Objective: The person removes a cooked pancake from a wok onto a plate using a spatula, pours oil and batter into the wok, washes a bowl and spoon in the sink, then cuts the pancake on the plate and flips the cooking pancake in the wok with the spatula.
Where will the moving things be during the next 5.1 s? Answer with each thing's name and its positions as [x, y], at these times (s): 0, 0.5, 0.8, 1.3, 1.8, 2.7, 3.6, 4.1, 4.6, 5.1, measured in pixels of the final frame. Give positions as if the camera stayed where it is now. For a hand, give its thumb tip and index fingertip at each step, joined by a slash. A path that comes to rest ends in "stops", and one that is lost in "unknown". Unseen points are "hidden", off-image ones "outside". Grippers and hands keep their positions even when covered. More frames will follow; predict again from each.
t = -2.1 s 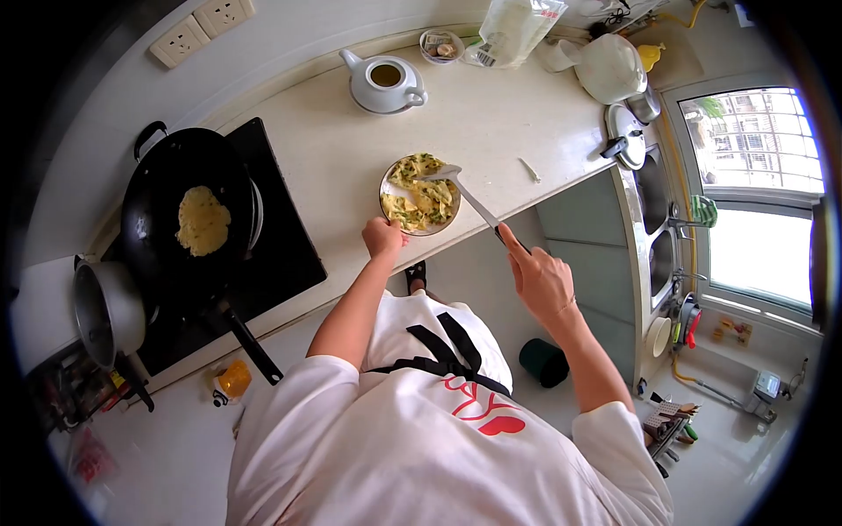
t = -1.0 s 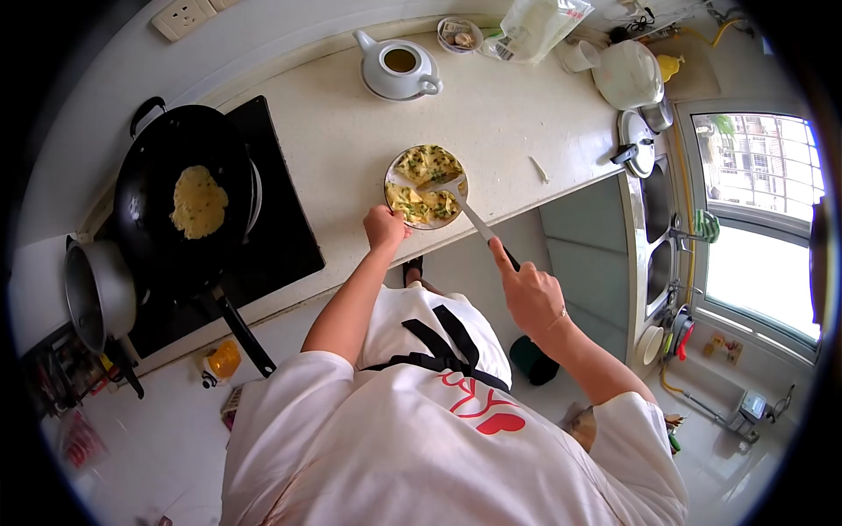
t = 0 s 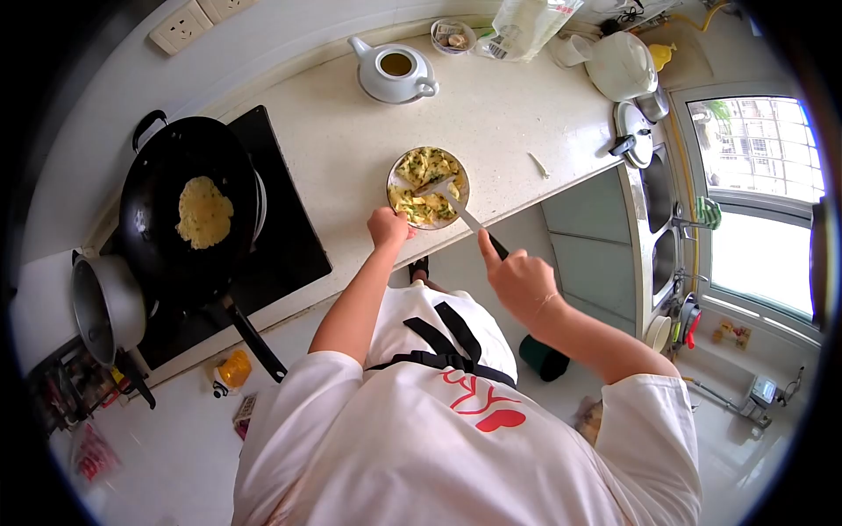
metal spatula with black handle: [464, 214] [494, 198] [471, 216] [478, 207] [474, 226] [491, 227] [517, 232] [502, 191] [205, 221] [186, 262]
black wok with long handle: [188, 208] [188, 208] [188, 208] [188, 208] [188, 208] [188, 208] [188, 208] [188, 208] [180, 219] [177, 221]
left hand: [402, 212]/[404, 222] [403, 212]/[405, 222] [402, 212]/[404, 221] [402, 212]/[403, 222] [402, 212]/[404, 221] [400, 212]/[405, 223] [408, 247]/[411, 251] [278, 376]/[284, 372] [264, 334]/[275, 345] [268, 327]/[279, 347]
right hand: [504, 270]/[487, 233] [538, 234]/[525, 208] [522, 270]/[499, 232] [514, 259]/[510, 227] [508, 289]/[499, 246] [513, 285]/[513, 252] [548, 280]/[542, 252] [552, 253]/[541, 262] [269, 246]/[299, 238] [193, 231]/[202, 235]

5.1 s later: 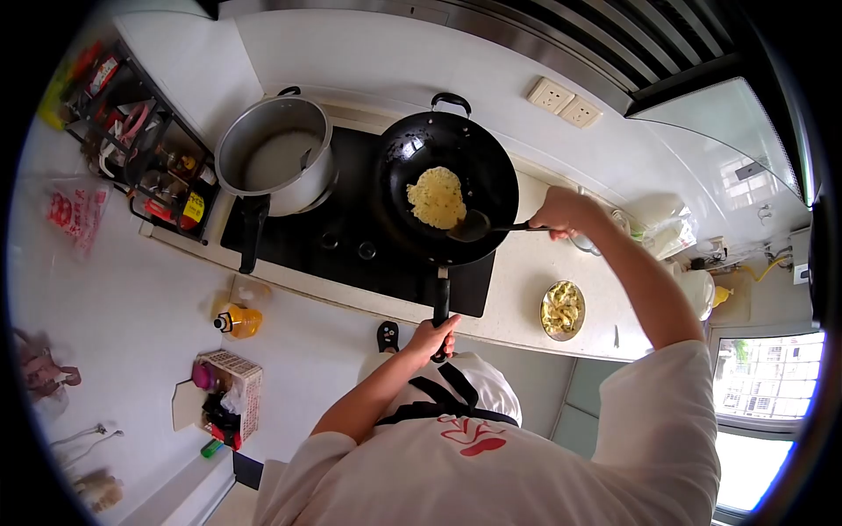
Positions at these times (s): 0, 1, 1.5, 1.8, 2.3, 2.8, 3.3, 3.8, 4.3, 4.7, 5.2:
metal spatula with black handle: [504, 229] [472, 217] [509, 203] [508, 241] [544, 267] [547, 265] [529, 260] [498, 256] [489, 261] stops
whole round yellow pancake: [437, 197] [426, 174] [464, 145] [439, 209] stops
left hand: [459, 315]/[447, 336] [463, 314]/[452, 333] [421, 302]/[434, 319] [369, 299]/[368, 303] [378, 255]/[368, 240] [368, 257]/[374, 240] [410, 293]/[408, 298] [458, 320]/[454, 329] [453, 324]/[448, 334] [453, 325]/[447, 334] [458, 314]/[441, 316]
right hand: [539, 224]/[555, 234] [490, 235]/[498, 259] [527, 259]/[536, 254] [529, 309]/[539, 299] [547, 333]/[556, 328] [550, 334]/[556, 329] [544, 319]/[535, 329] [513, 310]/[507, 323] [501, 315]/[495, 329] stops

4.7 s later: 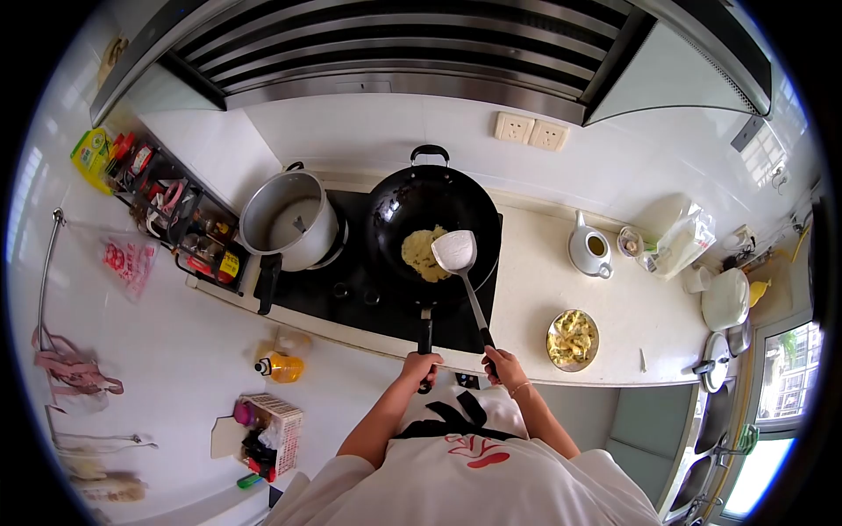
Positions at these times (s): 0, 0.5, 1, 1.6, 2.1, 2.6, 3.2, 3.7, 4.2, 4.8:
metal spatula with black handle: [471, 295] [474, 294] [474, 296] [475, 294] [476, 293] [474, 292] [474, 292] [475, 292] [475, 294] [499, 246]
black wok with long handle: [432, 233] [433, 233] [432, 234] [420, 239] [412, 241] [412, 241] [412, 241] [412, 241] [431, 235] [425, 236]
left hand: [442, 358]/[437, 367] [441, 347]/[430, 350] [423, 356]/[411, 354] [439, 358]/[439, 365] [420, 352]/[410, 350] unknown
right hand: [488, 346]/[485, 363] [488, 344]/[485, 362] [488, 344]/[486, 361] [490, 333]/[497, 358] [489, 333]/[495, 362] [491, 333]/[496, 363] [490, 333]/[494, 363] [490, 333]/[493, 363] [488, 334]/[489, 356] [526, 246]/[540, 250]

